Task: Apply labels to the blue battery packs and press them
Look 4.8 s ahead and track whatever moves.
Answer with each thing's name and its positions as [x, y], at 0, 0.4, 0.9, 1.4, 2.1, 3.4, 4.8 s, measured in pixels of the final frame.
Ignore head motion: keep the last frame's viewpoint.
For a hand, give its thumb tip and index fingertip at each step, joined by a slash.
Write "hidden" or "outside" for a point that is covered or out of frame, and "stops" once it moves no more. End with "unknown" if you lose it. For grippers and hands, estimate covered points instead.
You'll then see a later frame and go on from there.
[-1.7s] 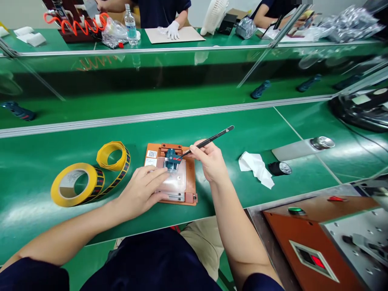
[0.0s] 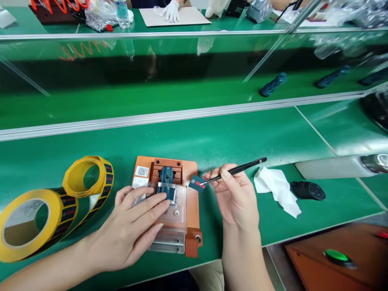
black tweezers: [235, 171] [215, 172] [208, 172] [208, 174] [211, 175] [209, 174] [231, 205]
small dark label with red lettering: [198, 184] [166, 195] [163, 194] stops
clear hinged jig cover: [166, 214] [166, 214] [166, 214] [166, 214] [166, 214] [163, 216] [159, 283]
left hand: [153, 221]/[169, 205] [164, 254]/[169, 225] [160, 246]/[168, 225] [160, 243]/[168, 225] [163, 246]/[169, 218] [163, 245]/[169, 209] outside
right hand: [221, 169]/[222, 171] [189, 181]/[193, 179] [184, 182]/[188, 178] [184, 183]/[188, 180] [184, 185]/[189, 180] [185, 184]/[189, 177] [173, 204]/[160, 196]

